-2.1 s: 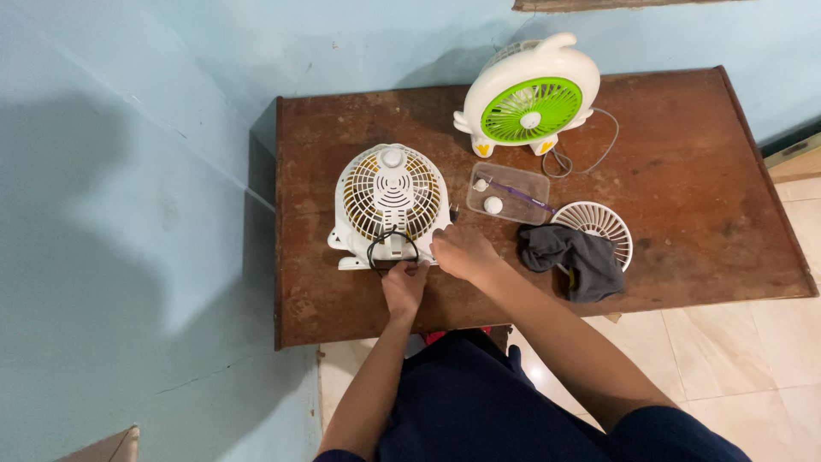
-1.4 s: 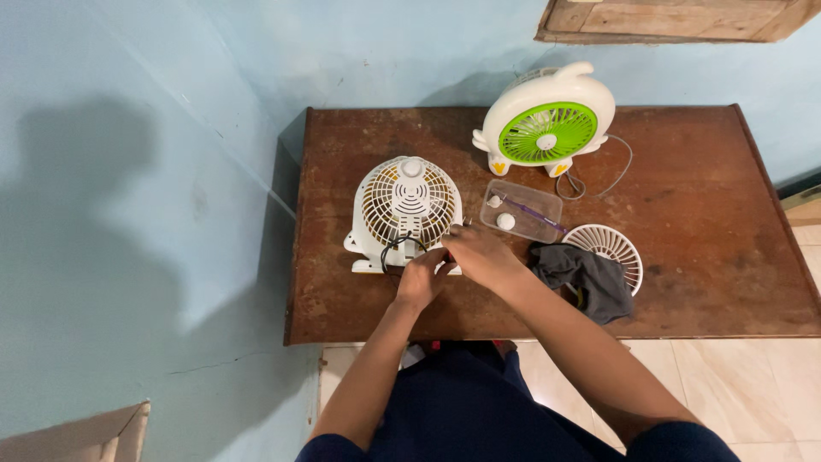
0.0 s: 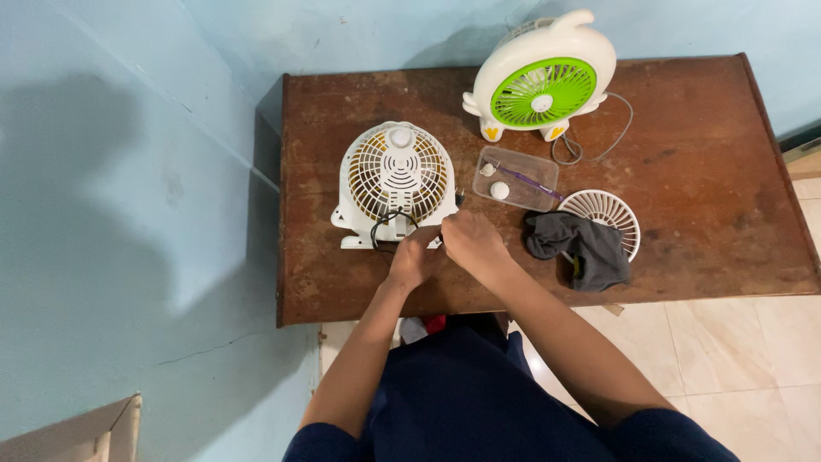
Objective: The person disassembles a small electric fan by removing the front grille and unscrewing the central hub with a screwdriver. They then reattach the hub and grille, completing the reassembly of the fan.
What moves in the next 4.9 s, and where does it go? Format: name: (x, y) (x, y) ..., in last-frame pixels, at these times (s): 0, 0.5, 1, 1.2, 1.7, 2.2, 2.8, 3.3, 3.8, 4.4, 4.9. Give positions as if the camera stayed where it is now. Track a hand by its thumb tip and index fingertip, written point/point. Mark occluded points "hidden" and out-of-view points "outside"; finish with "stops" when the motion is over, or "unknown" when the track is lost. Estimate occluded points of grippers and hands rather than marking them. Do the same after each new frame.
red and black screwdriver: hidden hidden hidden hidden (443, 240) (446, 226) (539, 231) (539, 231) (482, 225) (467, 214) (483, 215)
left hand: (442, 248)/(443, 226) (443, 242)/(444, 227) (443, 248)/(441, 231) (441, 248)/(443, 231) (439, 246)/(444, 233) (429, 255)/(434, 235) (446, 245)/(450, 243) (456, 251)/(463, 238) (471, 198)/(482, 202) (480, 208)/(475, 205) (488, 214)/(485, 208)
right hand: (453, 240)/(455, 236) (448, 245)/(457, 234) (456, 247)/(452, 244) (454, 245)/(451, 240) (445, 244)/(457, 237) (444, 227)/(460, 222) (563, 233)/(557, 234) (560, 249)/(552, 241) (530, 227)/(528, 218) (532, 192)/(529, 182) (512, 196)/(501, 192)

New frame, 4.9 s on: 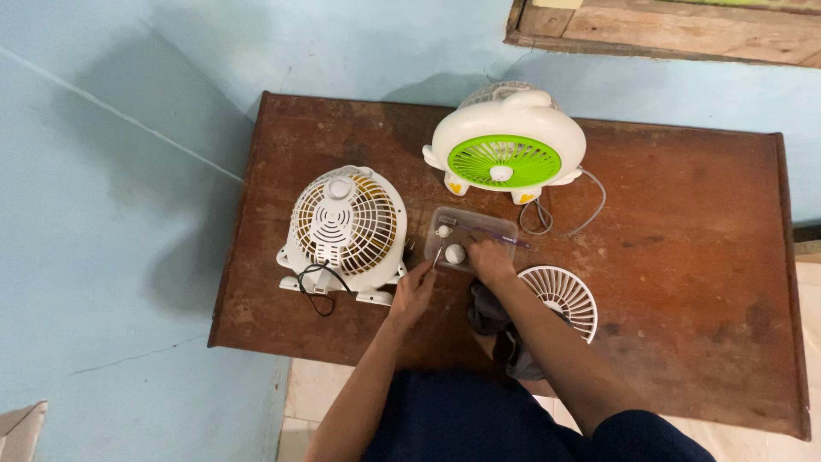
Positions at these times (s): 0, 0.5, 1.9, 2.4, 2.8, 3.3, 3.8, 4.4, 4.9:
red and black screwdriver: (428, 271) (440, 282) (392, 266) (423, 287) (429, 287) (427, 261) (394, 253) stops
small metal screw: hidden (466, 254) (462, 264) (416, 231) (410, 240) hidden hidden hidden hidden
left hand: (432, 273)/(435, 263) (447, 281)/(449, 266) (423, 281)/(432, 263) (427, 263)/(420, 253) (417, 255)/(420, 249) (397, 259)/(401, 244) (389, 264)/(392, 242) (384, 261)/(387, 244) (384, 259)/(389, 246)
right hand: (473, 251)/(465, 244) (477, 257)/(471, 251) (470, 266)/(467, 260) (471, 276)/(467, 253) (445, 320)/(428, 301) (429, 273)/(433, 247) (404, 263)/(409, 239) (392, 266)/(400, 243) (396, 268)/(404, 247)

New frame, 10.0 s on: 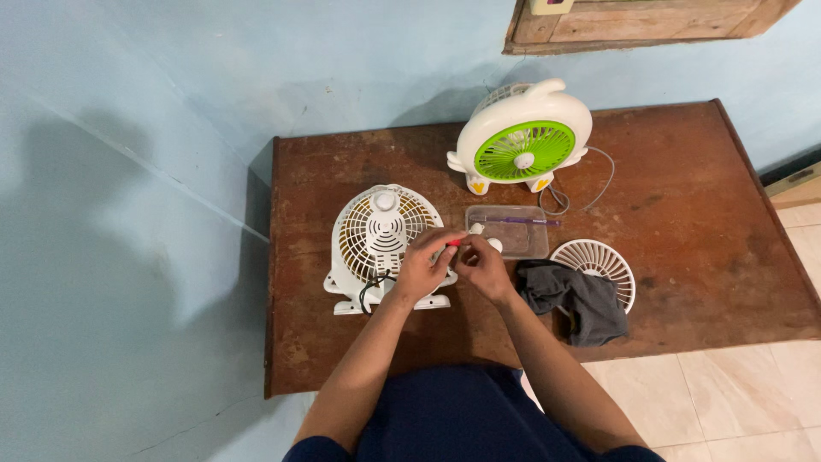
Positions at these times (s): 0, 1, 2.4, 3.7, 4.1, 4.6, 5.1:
left hand: (454, 248)/(463, 233) (468, 249)/(474, 221) (459, 256)/(446, 237) (455, 272)/(456, 255) (458, 269)/(461, 246) stops
right hand: (455, 262)/(457, 247) (458, 257)/(464, 246) (468, 256)/(452, 234) (451, 247)/(468, 250) (468, 253)/(458, 237) (463, 267)/(472, 253) (460, 260)/(469, 255)

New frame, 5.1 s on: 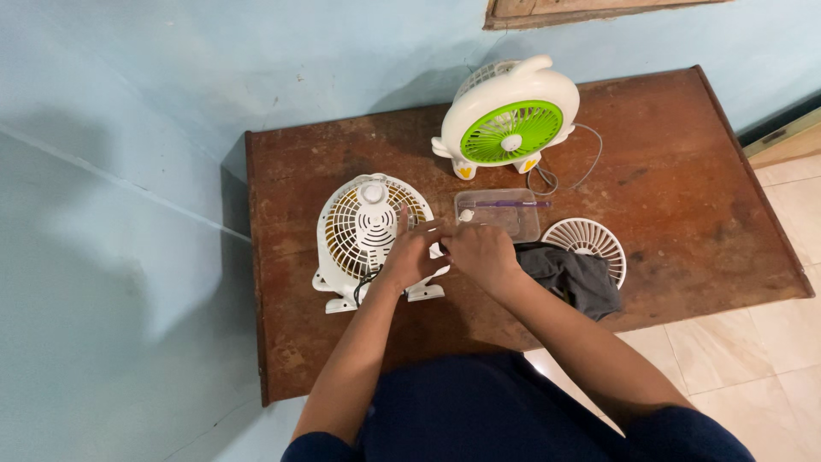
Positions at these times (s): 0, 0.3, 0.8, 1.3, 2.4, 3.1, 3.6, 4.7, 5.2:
red and black screwdriver: (443, 246) (441, 245) (446, 244) (443, 245) (449, 244) (451, 247) (454, 254) (462, 259) (451, 270)
left hand: (449, 260)/(451, 237) (447, 259)/(449, 245) (448, 254)/(451, 236) (449, 259)/(452, 233) (445, 255)/(445, 238) (446, 281)/(448, 272) (439, 294)/(438, 282) (433, 301)/(430, 290) (402, 311)/(400, 298)
right hand: (451, 248)/(460, 242) (449, 248)/(463, 241) (460, 245)/(463, 238) (456, 252)/(462, 243) (451, 237)/(469, 243) (464, 253)/(465, 252) (464, 256)/(465, 255) (460, 269)/(463, 257) (452, 278)/(455, 260)

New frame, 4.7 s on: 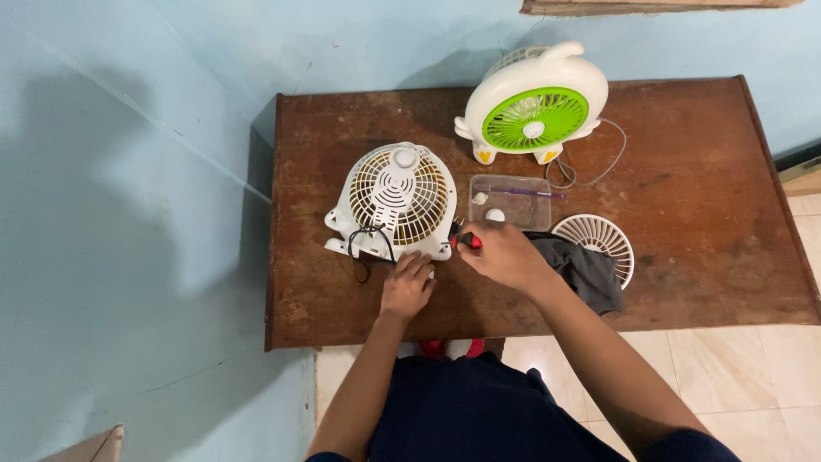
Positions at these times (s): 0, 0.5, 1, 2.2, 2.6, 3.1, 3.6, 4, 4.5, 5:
red and black screwdriver: (464, 240) (452, 249) (439, 253) (427, 254) (432, 255) (432, 258) (426, 259) (429, 267) (423, 271) hidden
left hand: (431, 281)/(430, 270) (400, 286)/(399, 273) (402, 281)/(390, 266) (400, 280)/(389, 268) (401, 281)/(390, 267) (403, 281)/(392, 266) (400, 280)/(390, 263) stops
right hand: (461, 249)/(466, 239) (451, 257)/(457, 241) (435, 265)/(438, 244) (434, 265)/(435, 260) (444, 269)/(436, 260) (439, 271)/(443, 269) (430, 276)/(427, 259) (436, 287)/(424, 269) (427, 298)/(421, 277) (421, 291)/(413, 272)

